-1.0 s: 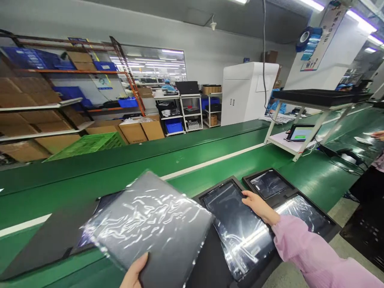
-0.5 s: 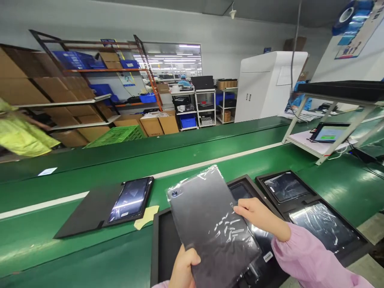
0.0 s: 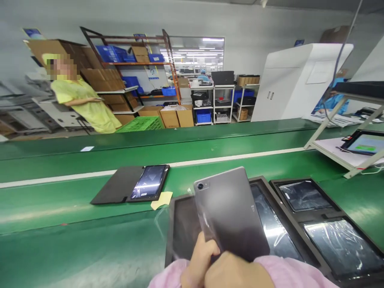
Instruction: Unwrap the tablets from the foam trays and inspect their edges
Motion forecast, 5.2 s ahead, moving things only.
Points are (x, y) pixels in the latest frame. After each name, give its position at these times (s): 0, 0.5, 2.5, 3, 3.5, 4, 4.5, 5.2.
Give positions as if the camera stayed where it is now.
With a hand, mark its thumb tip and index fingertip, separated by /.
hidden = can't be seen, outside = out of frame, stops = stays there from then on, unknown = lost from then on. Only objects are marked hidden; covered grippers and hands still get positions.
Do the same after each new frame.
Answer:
dark gray tablet: (231, 218) (233, 203) (206, 241) stops
clear protective film with label: (228, 219) (231, 202) (207, 243) (207, 243) (207, 243) (207, 243) (207, 243) (187, 242)
black foam tray with two tablets: (324, 224) (324, 224) (338, 227) (336, 229) (329, 221) stops
left hand: (215, 250)/(216, 237) outside/(236, 237) (284, 236)/(281, 226) (254, 237)/(252, 228) (184, 267)/(188, 260) outside/(194, 272) outside outside
right hand: (205, 261)/(219, 283) (231, 241)/(227, 213) (356, 273)/(362, 275) (360, 279)/(368, 281) (310, 230)/(308, 222) (240, 286)/(223, 264) (238, 274)/(226, 255) (228, 219)/(225, 216)

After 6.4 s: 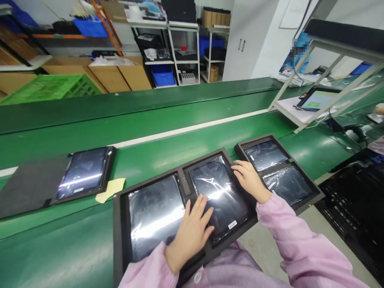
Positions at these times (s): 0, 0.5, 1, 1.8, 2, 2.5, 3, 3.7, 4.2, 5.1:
dark gray tablet: (157, 224) (157, 224) (157, 224) (157, 224) (157, 224) (157, 224) (157, 224) (147, 246) outside outside
dark gray tablet: (218, 197) (218, 197) (218, 197) (218, 197) (218, 197) (221, 200) (162, 231) (150, 241) (119, 275) (122, 287)
clear protective film with label: (218, 197) (219, 199) (213, 221) (210, 180) (220, 197) (221, 200) (163, 230) (152, 238) (130, 254) (135, 253)
left hand: (205, 221)/(210, 206) (202, 211)/(198, 193) (197, 210)/(195, 195) (188, 204)/(202, 195) (193, 206)/(204, 208) (186, 215)/(199, 212) (116, 250)/(129, 239) (106, 226)/(110, 211) outside/(84, 285) outside
right hand: (235, 170)/(230, 167) (218, 169)/(218, 173) (249, 198)/(236, 201) (227, 158)/(221, 165) (226, 167)/(229, 168) (221, 177)/(223, 175) (178, 201)/(181, 197) (160, 224)/(162, 208) (154, 280)/(154, 237) outside/(150, 254)

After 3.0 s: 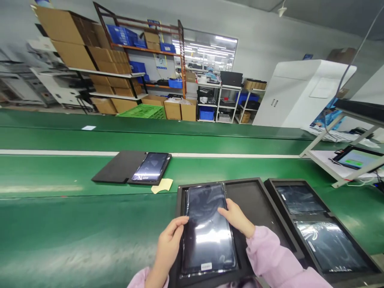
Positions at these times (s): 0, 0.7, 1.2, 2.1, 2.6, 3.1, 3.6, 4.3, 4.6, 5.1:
dark gray tablet: (203, 234) (201, 233) (215, 234) (216, 243) (208, 213) (210, 225) (207, 217) (208, 214) (208, 216) (211, 227)
dark gray tablet: (208, 229) (203, 229) (213, 225) (214, 234) (206, 212) (214, 224) (212, 216) (212, 214) (212, 217) (216, 227)
clear protective film with label: (208, 229) (203, 229) (212, 220) (210, 224) (203, 212) hidden hidden hidden hidden hidden
left hand: (182, 225)/(187, 224) (182, 204)/(177, 198) (195, 253)/(198, 221) (197, 263)/(200, 231) (181, 197)/(187, 200) (200, 183)/(199, 175) (201, 181)/(199, 177) (204, 187)/(200, 177) (204, 188)/(200, 176) (206, 189)/(200, 175)
right hand: (222, 209)/(223, 207) (216, 217)/(215, 207) (236, 234)/(229, 214) (242, 243)/(235, 217) (223, 218)/(220, 205) (209, 195)/(207, 194) (203, 182)/(200, 176) (205, 188)/(202, 177) (206, 189)/(202, 176) (207, 190)/(205, 174)

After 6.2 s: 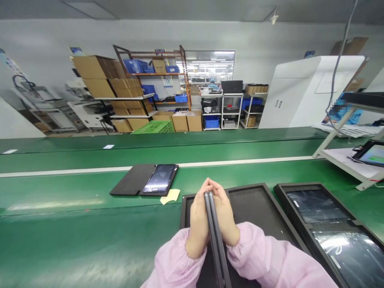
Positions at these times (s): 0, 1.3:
dark gray tablet: (214, 238) (221, 224)
dark gray tablet: (219, 238) (227, 224)
left hand: (204, 193)/(213, 188) (209, 191)/(208, 177)
right hand: (210, 196)/(208, 182) (225, 190)/(219, 175)

